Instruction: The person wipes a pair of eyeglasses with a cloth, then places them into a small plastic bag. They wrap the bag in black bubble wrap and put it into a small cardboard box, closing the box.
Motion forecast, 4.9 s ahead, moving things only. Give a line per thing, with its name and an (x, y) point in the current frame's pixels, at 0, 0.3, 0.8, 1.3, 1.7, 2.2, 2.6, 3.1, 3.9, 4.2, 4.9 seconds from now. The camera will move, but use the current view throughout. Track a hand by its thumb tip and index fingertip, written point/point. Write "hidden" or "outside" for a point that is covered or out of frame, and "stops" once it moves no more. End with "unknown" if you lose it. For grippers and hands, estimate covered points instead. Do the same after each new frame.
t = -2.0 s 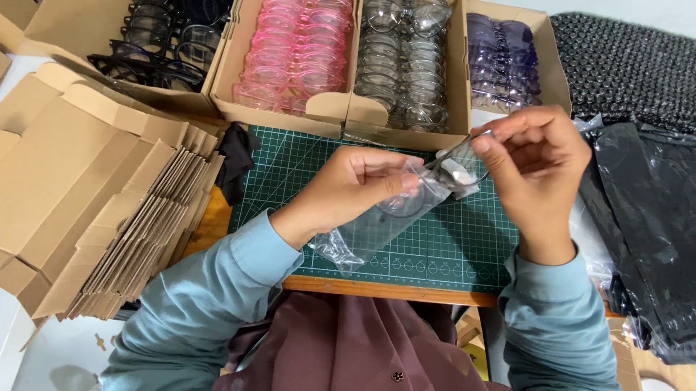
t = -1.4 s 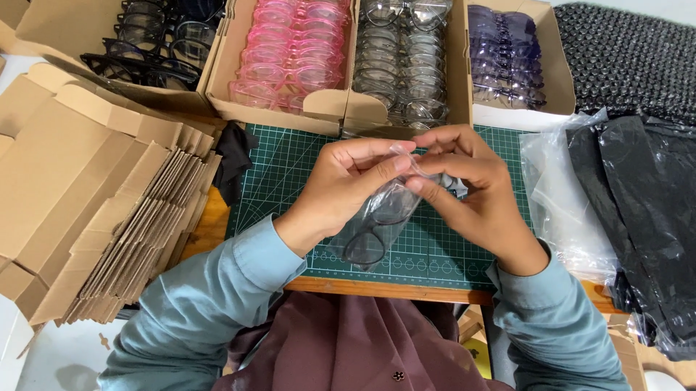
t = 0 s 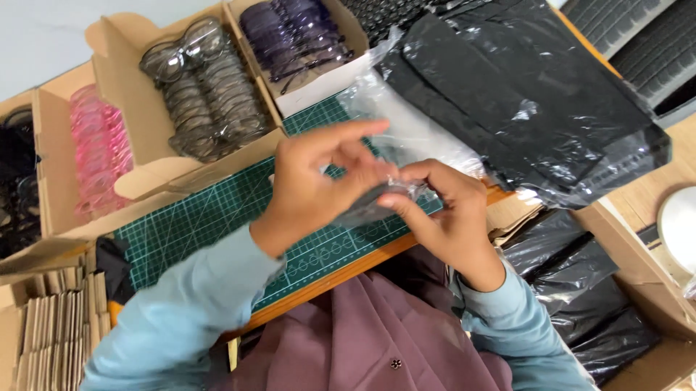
grey-framed eyeglasses: (378, 202) (406, 163) (408, 162) (399, 164) (370, 235) (289, 263) (276, 257) (274, 256) (266, 268) (262, 280) (257, 281)
small clear plastic bag: (377, 202) (403, 161) (407, 160) (398, 161) (370, 235) (289, 263) (276, 257) (274, 256) (266, 268) (262, 280) (257, 281)
black bubble wrap sheet: (386, 15) (386, 15) (429, 4) (387, 22) (311, 151) (325, 157) (307, 175) (301, 178) (280, 189) (274, 199) (234, 192)
left hand: (393, 171)/(389, 129) (399, 15)/outside (385, 7)/(385, 21) outside (219, 145)/(249, 128) (271, 240)/(242, 194) (267, 247)/(241, 211) (266, 247)/(239, 211) (259, 262)/(222, 250) (267, 279)/(219, 272) (258, 278)/(206, 269)
right hand: (380, 202)/(396, 181) (442, 150)/(448, 145) (439, 155)/(449, 150) (427, 154)/(438, 145) (401, 213)/(404, 199) (253, 242)/(244, 229) (429, 262)/(439, 254) (537, 300)/(545, 293) (446, 264)/(450, 248) (311, 237)/(324, 204) (306, 193)/(274, 161)

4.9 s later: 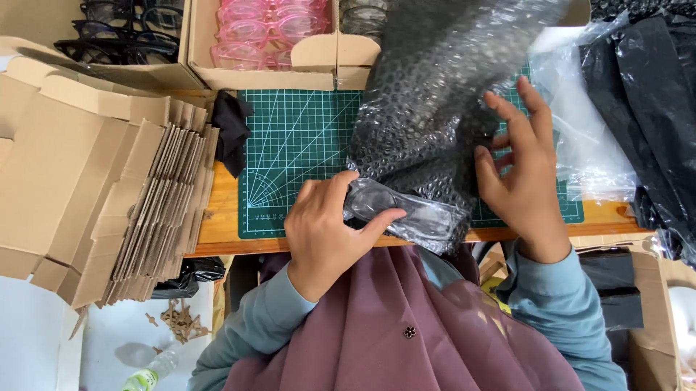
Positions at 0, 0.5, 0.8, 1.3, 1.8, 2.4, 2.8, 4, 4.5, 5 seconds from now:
grey-framed eyeglasses: (406, 214) (406, 207) (410, 215) (420, 206) hidden hidden hidden hidden hidden hidden
small clear plastic bag: (406, 214) (406, 207) (410, 215) (420, 206) hidden hidden hidden hidden hidden hidden
black bubble wrap sheet: (430, 114) (420, 117) (429, 117) (430, 118) (428, 112) (424, 108) (413, 119) (405, 140) (393, 144) (390, 158)
left hand: (403, 211)/(356, 179) (402, 231)/(374, 156) (374, 235)/(382, 202) (388, 216)/(385, 193) (385, 180)/(363, 158) (384, 179)/(378, 163) (376, 235)/(384, 202) (379, 183)/(379, 171) (378, 218)/(382, 190) (373, 179)/(347, 144)
right hand: (487, 149)/(487, 100) (429, 252)/(421, 209) (440, 249)/(426, 216) (456, 232)/(447, 201) (469, 189)/(485, 168) (455, 182)/(439, 181) (438, 224)/(439, 191) (457, 171)/(468, 165) (411, 219)/(417, 191) (441, 187)/(452, 164)

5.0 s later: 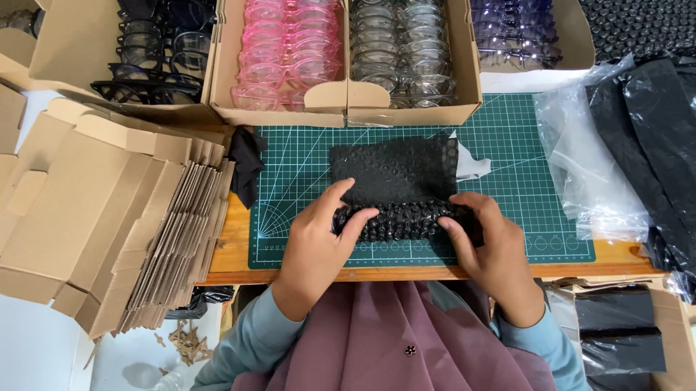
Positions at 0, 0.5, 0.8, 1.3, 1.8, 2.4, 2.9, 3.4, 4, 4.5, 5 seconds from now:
black bubble wrap sheet: (396, 193) (401, 194) (394, 195) (368, 206) (366, 200) (365, 183) (327, 152) (305, 172) (279, 197) stops
small brown cardboard box: (92, 209) (92, 209) (92, 209) (92, 209) (92, 209) (92, 209) (100, 207) (281, 160) (396, 188) (403, 193) (392, 199)
left hand: (378, 215)/(354, 181) (384, 205)/(367, 184) (375, 246)/(371, 204) (350, 220)/(328, 199) (344, 189)/(311, 161) (352, 196)/(364, 172) (289, 201)/(281, 180) (298, 230)/(277, 195) (355, 270)/(310, 198) (355, 256)/(338, 196) (332, 247)/(325, 189)
right hand: (446, 222)/(457, 200) (447, 205)/(458, 186) (419, 243)/(422, 209) (409, 212)/(409, 198) (407, 185)/(404, 167) (391, 162)/(407, 130) (173, 186)/(171, 207) (344, 214)/(339, 222) (453, 266)/(451, 241) (483, 255)/(492, 188) (491, 265)/(485, 174)

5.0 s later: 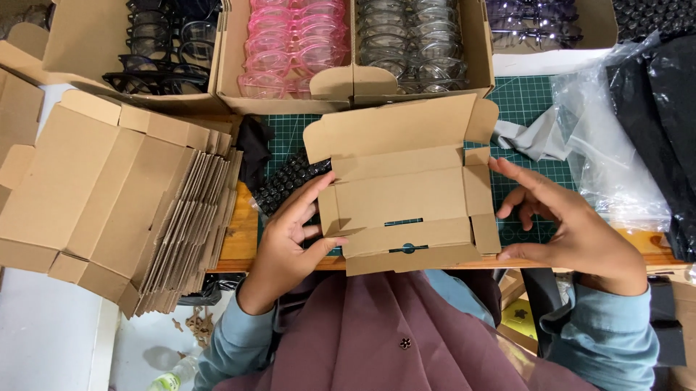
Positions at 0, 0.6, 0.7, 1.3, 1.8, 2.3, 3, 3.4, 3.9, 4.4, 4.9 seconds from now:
black bubble wrap sheet: (288, 182) (288, 182) (288, 182) (288, 182) (288, 182) (288, 182) (288, 182) (284, 187) (272, 186) (381, 188) (385, 208)
small brown cardboard box: (402, 187) (410, 197) (408, 194) (402, 195) (405, 190) (408, 180) (420, 176) (405, 191) (405, 189) (399, 160) (401, 163)
left hand: (341, 235)/(333, 176) (341, 241)/(336, 180) (345, 240)/(337, 180) (356, 243)/(323, 244) (364, 308)/(340, 261) (350, 233)/(354, 209) (393, 231)/(391, 236) (393, 238)/(385, 235) (393, 237)/(386, 233) (393, 232)/(382, 229) (391, 231)/(358, 202)
right hand: (504, 254)/(499, 160) (486, 243)/(496, 163) (496, 269)/(488, 176) (465, 234)/(477, 235) (467, 268)/(467, 232) (459, 236)/(466, 213) (442, 253)/(466, 218) (313, 177)/(285, 166) (302, 186)/(275, 172) (409, 212)/(388, 185) (393, 215)/(374, 193)

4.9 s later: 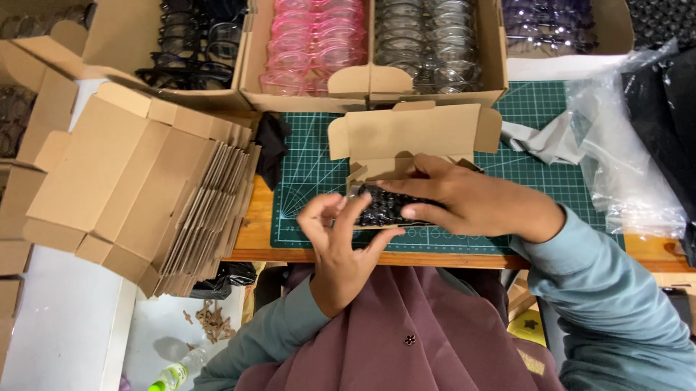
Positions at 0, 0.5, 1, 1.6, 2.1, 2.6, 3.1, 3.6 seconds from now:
black bubble wrap sheet: (397, 205) (423, 195) (427, 215) (426, 210) (421, 208) (421, 218) hidden hidden
small brown cardboard box: (413, 165) (417, 169) (425, 187) (427, 192) (422, 205) stops
left hand: (402, 229)/(370, 198) (402, 227)/(382, 197) (405, 242)/(383, 208) (399, 234)/(378, 198) (398, 237)/(346, 199) (400, 232)/(360, 182) (403, 230)/(373, 188) (402, 231)/(376, 193)
right hand: (404, 211)/(387, 191) (513, 132)/(527, 124) (479, 188)/(489, 122) (518, 186)/(496, 137) (509, 202)/(484, 173) (508, 213)/(482, 202) (460, 251)/(456, 206) (443, 226)/(434, 210)

